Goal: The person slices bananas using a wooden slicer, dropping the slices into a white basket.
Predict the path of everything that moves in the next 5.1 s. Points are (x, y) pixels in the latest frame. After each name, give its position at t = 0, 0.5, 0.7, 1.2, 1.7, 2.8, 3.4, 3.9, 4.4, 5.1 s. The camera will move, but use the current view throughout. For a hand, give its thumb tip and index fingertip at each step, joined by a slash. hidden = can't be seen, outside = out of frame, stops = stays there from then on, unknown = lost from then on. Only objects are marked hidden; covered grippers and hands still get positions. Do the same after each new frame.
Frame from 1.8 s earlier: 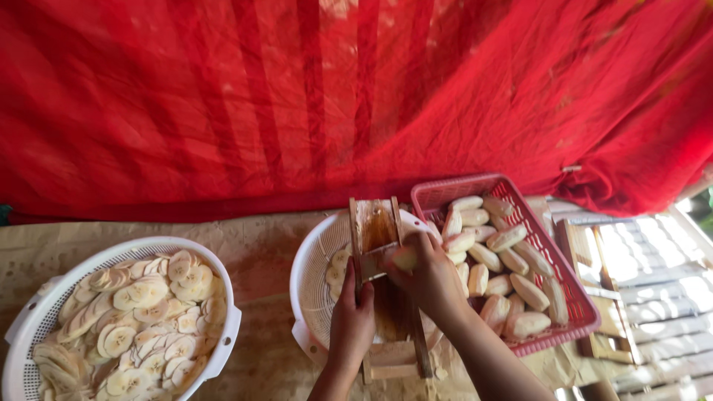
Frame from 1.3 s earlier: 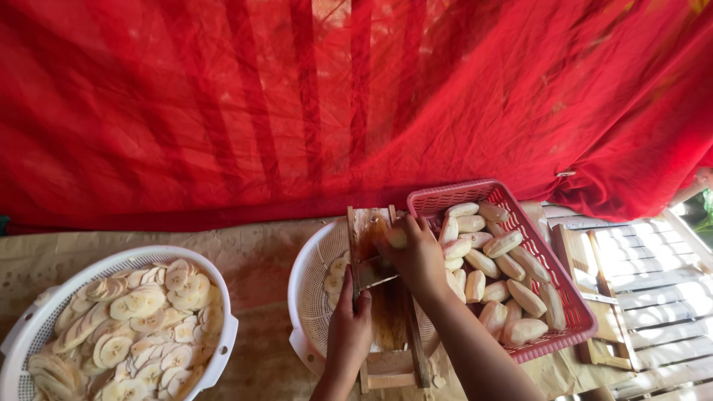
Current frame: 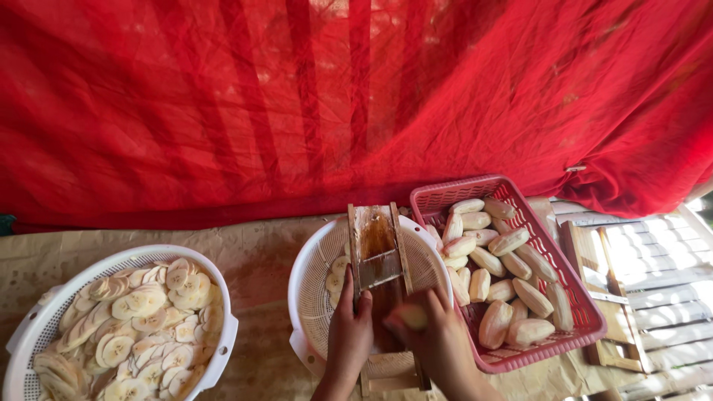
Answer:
peeled banana piece: (410, 316) (406, 292) (406, 317) (404, 324) (397, 295) (396, 290) (398, 314) (393, 293) (391, 267) (400, 329)
right hand: (390, 316)/(407, 298) (399, 307)/(407, 266) (400, 323)/(406, 287) (405, 336)/(407, 299) (394, 305)/(402, 272) (398, 304)/(395, 283) (397, 328)/(392, 306) (401, 311)/(398, 284) (393, 284)/(391, 265) (401, 337)/(394, 315)

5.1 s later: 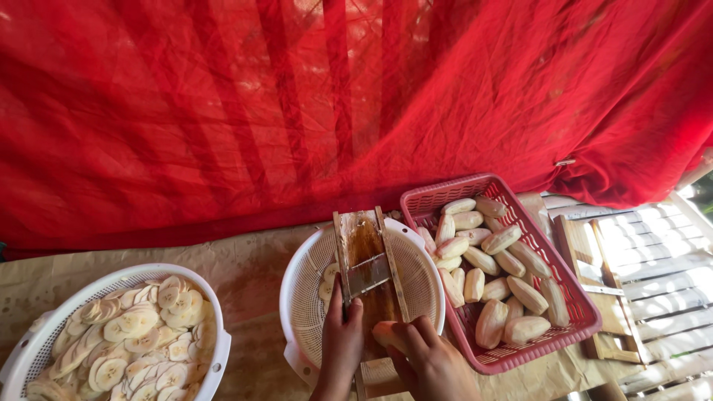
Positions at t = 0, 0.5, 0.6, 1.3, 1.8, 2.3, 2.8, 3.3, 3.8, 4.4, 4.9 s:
wooden slicer with metal blade: (373, 297) (374, 297) (372, 293) (373, 299) (371, 292) (375, 298) (375, 299) (375, 297) (337, 293) (360, 303) (360, 304)
peeled banana piece: (387, 334) (387, 325) (386, 314) (366, 244) (373, 261) (381, 293) (386, 322) (385, 325) (358, 214) (365, 288) (348, 240)
left hand: (357, 299)/(339, 275) (358, 297)/(339, 272) (359, 298)/(339, 275) (361, 297)/(340, 270) (361, 300)/(339, 274) (361, 302)/(340, 277) (360, 303)/(340, 279) (357, 299)/(337, 274) (318, 280)/(319, 261) (345, 302)/(322, 275) (342, 294)/(320, 267)
right hand: (388, 343)/(381, 320) (390, 338)/(382, 315) (387, 329)/(379, 306) (369, 255)/(372, 247) (379, 273)/(378, 257) (383, 305)/(382, 285) (386, 334)/(380, 313) (382, 335)/(377, 311) (364, 209)/(368, 206) (370, 302)/(362, 286) (352, 246)/(352, 235)

